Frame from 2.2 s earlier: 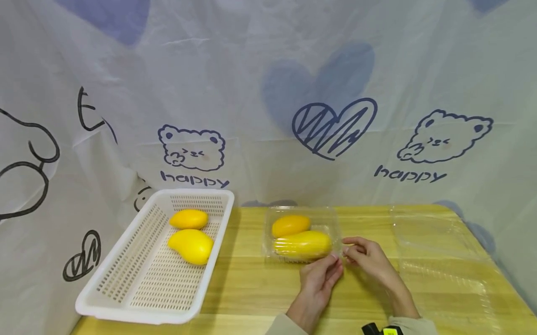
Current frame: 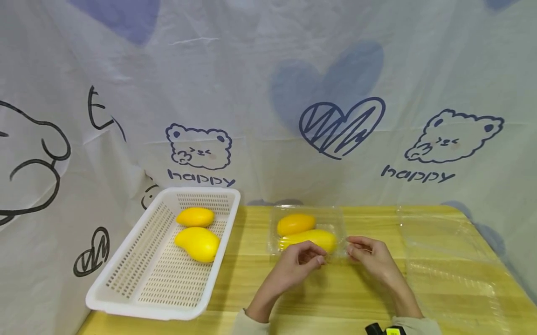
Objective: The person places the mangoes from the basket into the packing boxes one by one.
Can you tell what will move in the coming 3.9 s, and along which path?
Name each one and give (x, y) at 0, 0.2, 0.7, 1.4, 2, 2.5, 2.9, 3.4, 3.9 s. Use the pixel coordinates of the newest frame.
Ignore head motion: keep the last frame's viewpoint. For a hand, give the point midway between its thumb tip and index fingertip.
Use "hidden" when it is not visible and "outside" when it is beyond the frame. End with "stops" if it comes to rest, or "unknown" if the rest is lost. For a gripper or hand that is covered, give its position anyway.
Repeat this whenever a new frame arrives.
left hand: (320, 252) (302, 236) (267, 222) (267, 232) (268, 233) (270, 235) stops
right hand: (342, 240) (342, 239) (342, 240) (342, 240) (345, 237) (308, 257) (288, 264) (278, 254) (275, 250)

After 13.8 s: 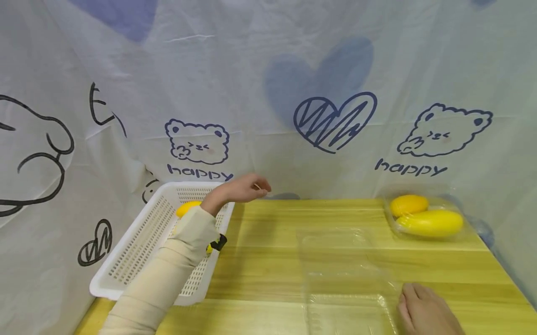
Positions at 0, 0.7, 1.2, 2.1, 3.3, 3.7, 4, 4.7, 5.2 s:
open clear plastic clamshell box: (346, 282) (328, 268) (319, 258) (314, 246) stops
large yellow mango: (198, 236) (198, 236) (198, 236) (193, 241) (195, 219) (212, 211) (225, 209) (250, 207) (256, 207)
left hand: (267, 191) (229, 204) (207, 227) (206, 240) (207, 213) (221, 203) (230, 196) (251, 187) (247, 188)
right hand: (395, 294) (369, 272) (358, 260) (350, 244) stops

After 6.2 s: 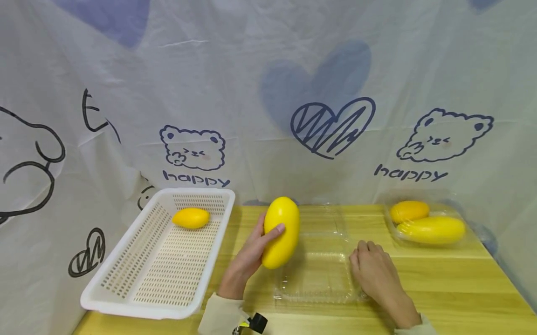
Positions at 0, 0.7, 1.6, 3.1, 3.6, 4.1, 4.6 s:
large yellow mango: (281, 232) (311, 265) (319, 278) stops
left hand: (279, 216) (310, 248) (319, 261) (306, 247) (277, 213) (234, 187) (212, 191)

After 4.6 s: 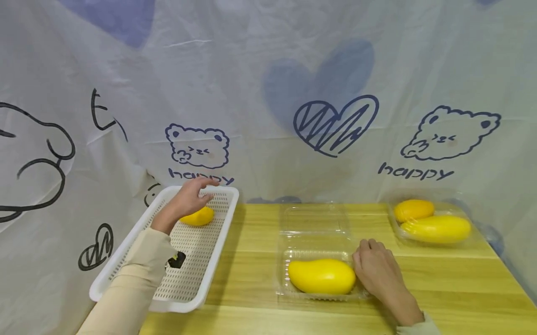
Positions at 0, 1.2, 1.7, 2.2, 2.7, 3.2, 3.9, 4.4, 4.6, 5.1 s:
small orange-yellow mango: (196, 216) (197, 217) (194, 221) (192, 215) (192, 209) (196, 201) (200, 199) (201, 205) (200, 206) (206, 210)
left hand: (216, 189) (209, 217) (207, 218) (206, 204) (207, 197) (209, 185) (212, 181) (212, 184) (209, 184) (207, 185)

